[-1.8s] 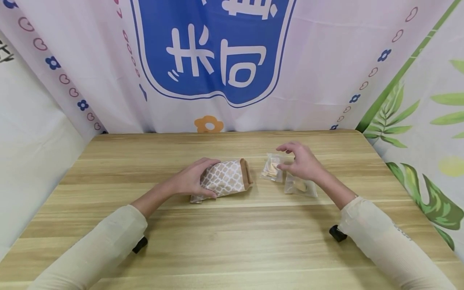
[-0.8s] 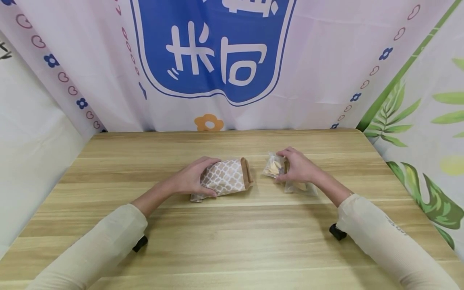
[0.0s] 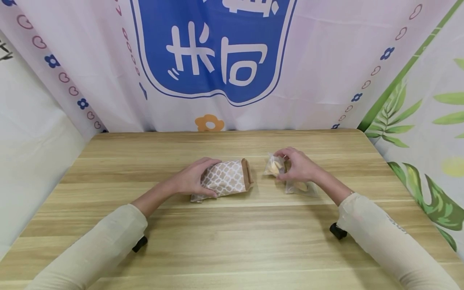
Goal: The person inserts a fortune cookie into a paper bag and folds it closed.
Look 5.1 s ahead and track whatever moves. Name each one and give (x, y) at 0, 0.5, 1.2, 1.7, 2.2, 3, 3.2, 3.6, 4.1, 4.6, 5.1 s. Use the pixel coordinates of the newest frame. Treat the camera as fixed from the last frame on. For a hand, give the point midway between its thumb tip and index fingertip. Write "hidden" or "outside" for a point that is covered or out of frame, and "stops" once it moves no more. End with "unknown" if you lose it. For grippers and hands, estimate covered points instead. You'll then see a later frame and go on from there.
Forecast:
wrapped fortune cookie: (275, 166) (275, 164) (272, 165) (270, 165) (269, 165) (267, 166) (267, 167) (266, 168) (263, 170) (260, 170) (258, 169)
right hand: (270, 166) (270, 164) (268, 163) (268, 162) (267, 164) (265, 165) (265, 164) (264, 166) (261, 168) (258, 169) (256, 167)

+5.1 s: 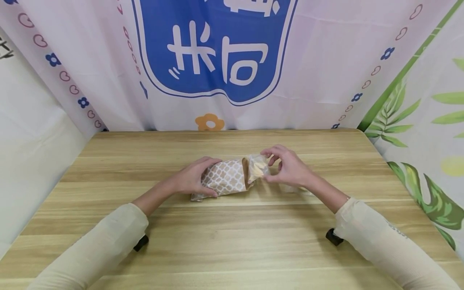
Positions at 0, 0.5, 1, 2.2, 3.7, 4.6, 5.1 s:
wrapped fortune cookie: (258, 168) (256, 172) (257, 172) (251, 174) (248, 176) hidden hidden
right hand: (256, 166) (253, 170) (254, 170) (247, 171) (242, 173) stops

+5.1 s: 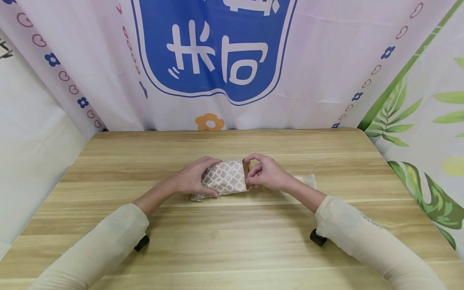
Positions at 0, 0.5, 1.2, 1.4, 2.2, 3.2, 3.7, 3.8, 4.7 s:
right hand: (239, 172) (237, 170) (238, 171) (242, 170) (265, 166) (281, 170) (281, 172) (281, 172) (285, 167)

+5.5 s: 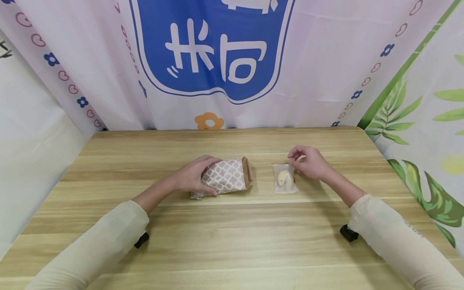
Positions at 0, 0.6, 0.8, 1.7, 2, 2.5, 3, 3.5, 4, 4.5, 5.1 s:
wrapped fortune cookie: (284, 178) (284, 178) (284, 178) (285, 176) (284, 176) (283, 177) (281, 176) (280, 176) (276, 174) (272, 173) (268, 171)
right hand: (284, 161) (279, 170) (279, 175) (280, 178) (280, 176) (279, 177) (278, 176) (277, 176) (274, 173) (269, 173) (265, 171)

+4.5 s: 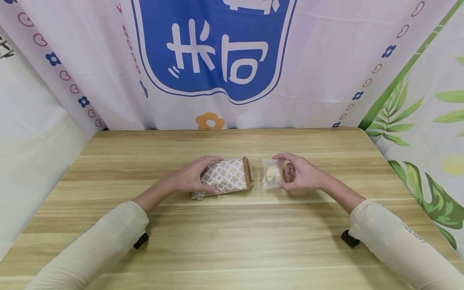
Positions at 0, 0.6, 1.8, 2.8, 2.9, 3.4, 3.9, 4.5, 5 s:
wrapped fortune cookie: (273, 173) (269, 172) (258, 170) (250, 174) (250, 174) (250, 174) (248, 175) stops
right hand: (270, 173) (266, 172) (253, 170) (240, 173) (240, 172) (247, 172) (244, 174) (239, 174) (240, 174)

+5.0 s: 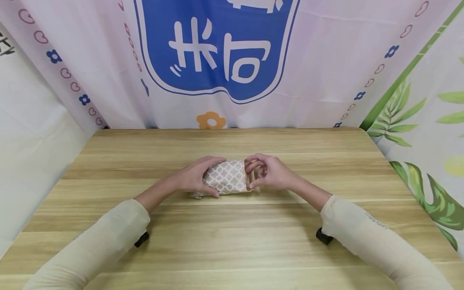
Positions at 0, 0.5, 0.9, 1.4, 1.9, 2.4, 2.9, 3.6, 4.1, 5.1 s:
patterned paper bag: (224, 177) (224, 177) (223, 178) (223, 178) (222, 178) (223, 178) (225, 179) (231, 183) (239, 167) (241, 168)
left hand: (217, 177) (214, 177) (211, 179) (211, 179) (211, 178) (211, 178) (211, 174) (220, 160) (225, 154) (226, 161)
right hand: (241, 174) (245, 174) (244, 175) (239, 176) (236, 175) (240, 171) (255, 169) (245, 165) (247, 151) (248, 159)

